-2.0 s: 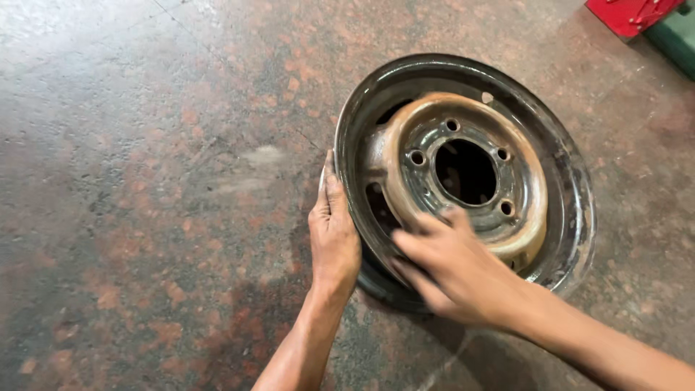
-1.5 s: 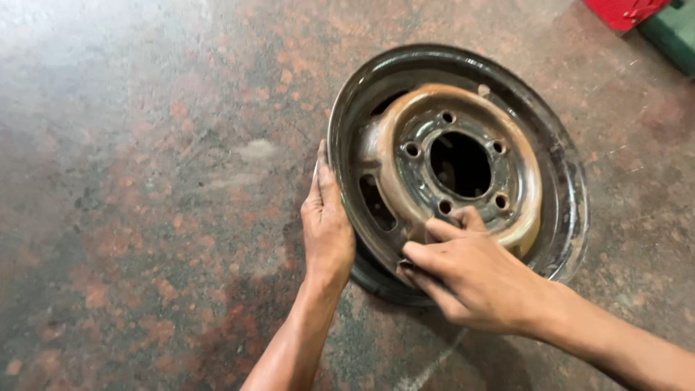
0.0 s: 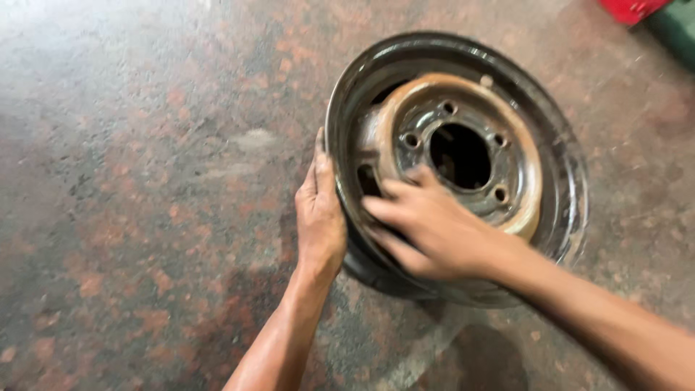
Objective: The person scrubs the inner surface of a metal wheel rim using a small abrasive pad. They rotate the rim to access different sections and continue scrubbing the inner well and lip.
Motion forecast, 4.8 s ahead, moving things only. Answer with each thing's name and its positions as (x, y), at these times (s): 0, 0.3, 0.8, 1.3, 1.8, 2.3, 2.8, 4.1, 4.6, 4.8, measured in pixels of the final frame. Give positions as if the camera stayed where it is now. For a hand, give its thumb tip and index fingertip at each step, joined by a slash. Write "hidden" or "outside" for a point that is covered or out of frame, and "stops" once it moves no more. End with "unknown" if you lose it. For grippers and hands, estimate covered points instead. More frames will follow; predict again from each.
rusty black steel wheel rim: (456, 165) (459, 160) (461, 165) (465, 159) (466, 155) (465, 161) (464, 172) (470, 161) (473, 157) (480, 169)
small brown abrasive pad: (380, 228) (419, 254) (389, 237) (401, 243) (435, 261) (418, 255) (386, 232) (451, 277) (459, 273) (369, 182)
left hand: (329, 153)/(333, 130) (327, 149)/(330, 123) (323, 150)/(331, 125) (330, 152)/(333, 127) (332, 148)/(342, 127) (334, 150)/(344, 129) (332, 150)/(344, 131) (340, 148)/(345, 127) (340, 149)/(349, 130) (341, 150)/(354, 134)
right hand: (382, 237)/(377, 218) (418, 268)/(412, 252) (381, 235)/(378, 223) (395, 253)/(407, 250) (429, 265)/(441, 263) (422, 266)/(415, 247) (385, 242)/(390, 230) (443, 287)/(455, 280) (456, 289)/(472, 283) (367, 195)/(372, 186)

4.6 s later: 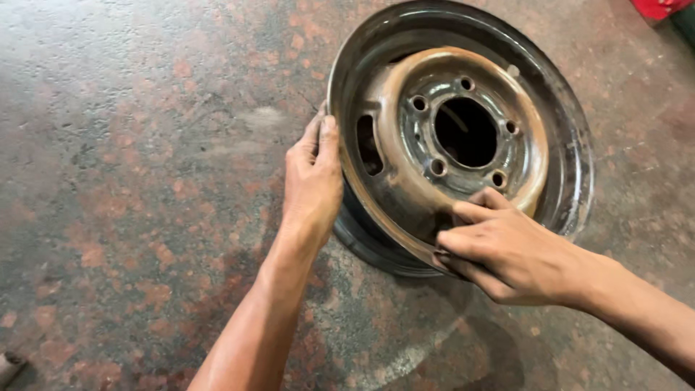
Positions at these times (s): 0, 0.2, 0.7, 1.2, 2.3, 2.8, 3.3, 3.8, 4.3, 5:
rusty black steel wheel rim: (460, 137) (468, 149) (463, 148) (454, 141) (454, 145) (460, 151) (458, 150) (468, 171) (466, 171) (462, 164)
small brown abrasive pad: (443, 252) (357, 159) (349, 136) (345, 141) (415, 229) (403, 164) (461, 167) (410, 221) (357, 175) (396, 231)
left hand: (329, 124)/(340, 108) (330, 126)/(344, 113) (326, 125)/(342, 111) (320, 122)/(335, 111) (328, 121)/(348, 112) (331, 130)/(337, 114) (345, 178)/(332, 157) (325, 132)/(344, 121) (325, 136)/(348, 123) (323, 125)/(349, 118)
right hand: (439, 268)/(456, 262) (354, 172)/(359, 163) (343, 151)/(349, 142) (342, 159)/(349, 150) (418, 245)/(417, 232) (400, 166)/(398, 166) (470, 157)/(478, 156) (407, 219)/(408, 210) (351, 180)/(355, 163) (386, 238)/(385, 216)

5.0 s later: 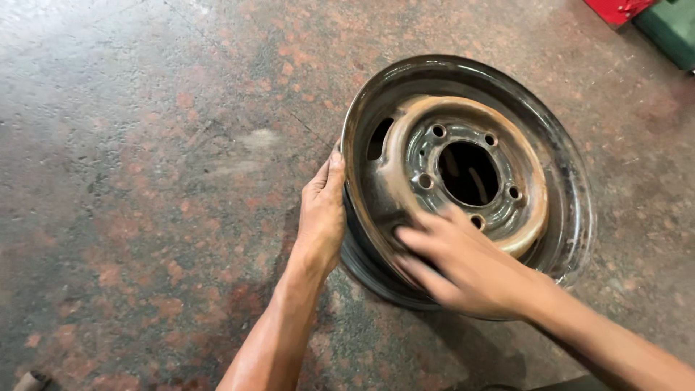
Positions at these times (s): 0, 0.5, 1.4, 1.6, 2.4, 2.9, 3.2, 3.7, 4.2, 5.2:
small brown abrasive pad: (410, 252) (416, 258) (414, 247) (398, 228) (383, 196) (398, 224) (369, 135) (377, 166) (399, 209) (430, 259)
left hand: (334, 153)/(355, 142) (331, 150)/(353, 139) (336, 151)/(351, 149) (334, 150)/(353, 146) (330, 148)/(350, 143) (330, 148)/(349, 145) (333, 154)/(358, 150) (335, 149)/(363, 145) (345, 140)/(346, 123) (332, 152)/(346, 139)
right hand: (402, 260)/(398, 238) (400, 260)/(394, 242) (415, 248)/(403, 214) (396, 226)/(388, 211) (371, 213)/(377, 207) (380, 232)/(386, 222) (345, 138)/(349, 131) (354, 176)/(358, 169) (382, 223)/(380, 213) (410, 266)/(413, 258)

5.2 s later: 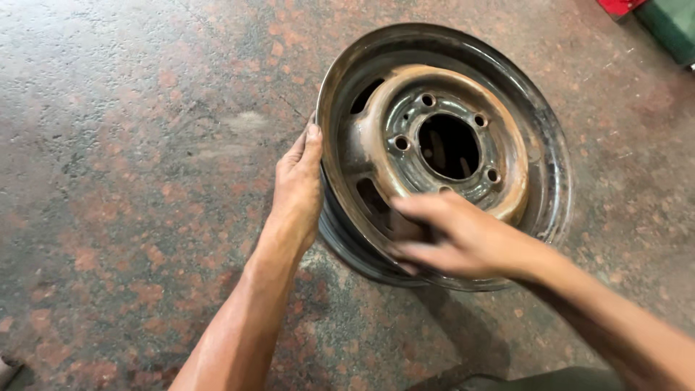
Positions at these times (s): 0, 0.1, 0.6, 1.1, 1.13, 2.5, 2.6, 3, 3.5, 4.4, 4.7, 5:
small brown abrasive pad: (408, 232) (417, 231) (380, 197) (350, 194) (349, 182) hidden hidden hidden hidden (394, 213) (358, 157) (394, 208)
left hand: (313, 126)/(330, 115) (312, 125)/(329, 115) (307, 123)/(324, 116) (317, 133)/(333, 131) (317, 133)/(333, 131) (317, 130)/(333, 128) (317, 128)/(331, 125) (316, 125)/(325, 123) (314, 116)/(321, 114) (311, 124)/(333, 120) stops
right hand: (389, 239)/(392, 232) (396, 247)/(395, 232) (382, 209)/(369, 173) (355, 206)/(337, 178) (356, 207)/(338, 178) (374, 228)/(348, 198) (406, 262)/(371, 232) (432, 276)/(394, 251) (449, 285)/(418, 266) (379, 235)/(381, 230) (336, 167)/(341, 173) (378, 230)/(382, 229)

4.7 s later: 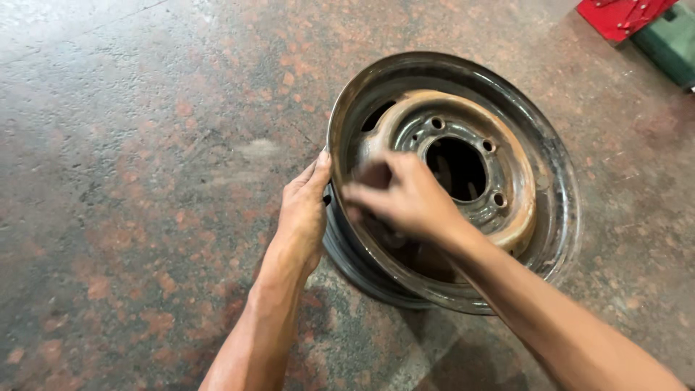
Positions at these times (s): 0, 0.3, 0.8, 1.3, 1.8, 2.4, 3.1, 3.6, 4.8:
rusty black steel wheel rim: (454, 181) (455, 175) (449, 181) (452, 179) (446, 174) (455, 170) (450, 165) (451, 167) (446, 170)
small brown abrasive pad: (369, 182) (406, 232) (368, 197) (357, 139) (367, 185) (381, 196) (420, 241) (385, 210) (357, 190)
left hand: (323, 153)/(348, 152) (327, 151)/(347, 147) (322, 155)/(344, 151) (322, 154)/(345, 153) (318, 141)/(343, 142) (330, 138)/(332, 126) (323, 139)/(336, 125) (329, 137)/(343, 130) (320, 139)/(334, 134)
right hand: (348, 192)/(353, 197) (390, 253)/(394, 252) (355, 208)/(358, 208) (339, 146)/(346, 147) (353, 203)/(360, 201) (358, 210)/(360, 204) (402, 255)/(393, 242) (372, 225)/(374, 219) (389, 202)/(341, 186)

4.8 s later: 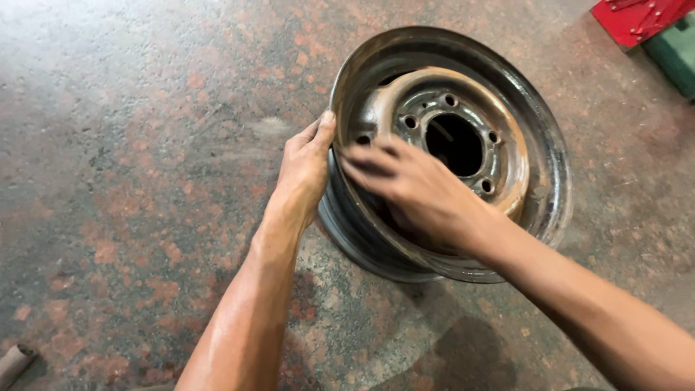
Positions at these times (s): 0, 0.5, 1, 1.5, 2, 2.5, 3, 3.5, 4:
rusty black steel wheel rim: (450, 154) (452, 155) (445, 151) (446, 148) (449, 161) (463, 156) (463, 164) stops
small brown abrasive pad: (363, 165) (355, 150) (363, 167) (369, 175) (383, 209) (396, 208) (397, 207) (392, 199) (379, 182)
left hand: (330, 114)/(344, 113) (326, 113)/(345, 116) (326, 116)/(342, 116) (332, 124)/(324, 107) (320, 152)/(329, 108) (327, 180)/(332, 120) (324, 195)/(337, 121) (323, 196)/(341, 123) (329, 193)/(335, 117)
right hand: (393, 179)/(347, 160) (388, 177)/(342, 153) (391, 204)/(344, 176) (398, 207)/(350, 184) (418, 236)/(366, 210) (424, 239)/(374, 204) (416, 238)/(374, 206) (417, 227)/(370, 195) (408, 209)/(360, 179)

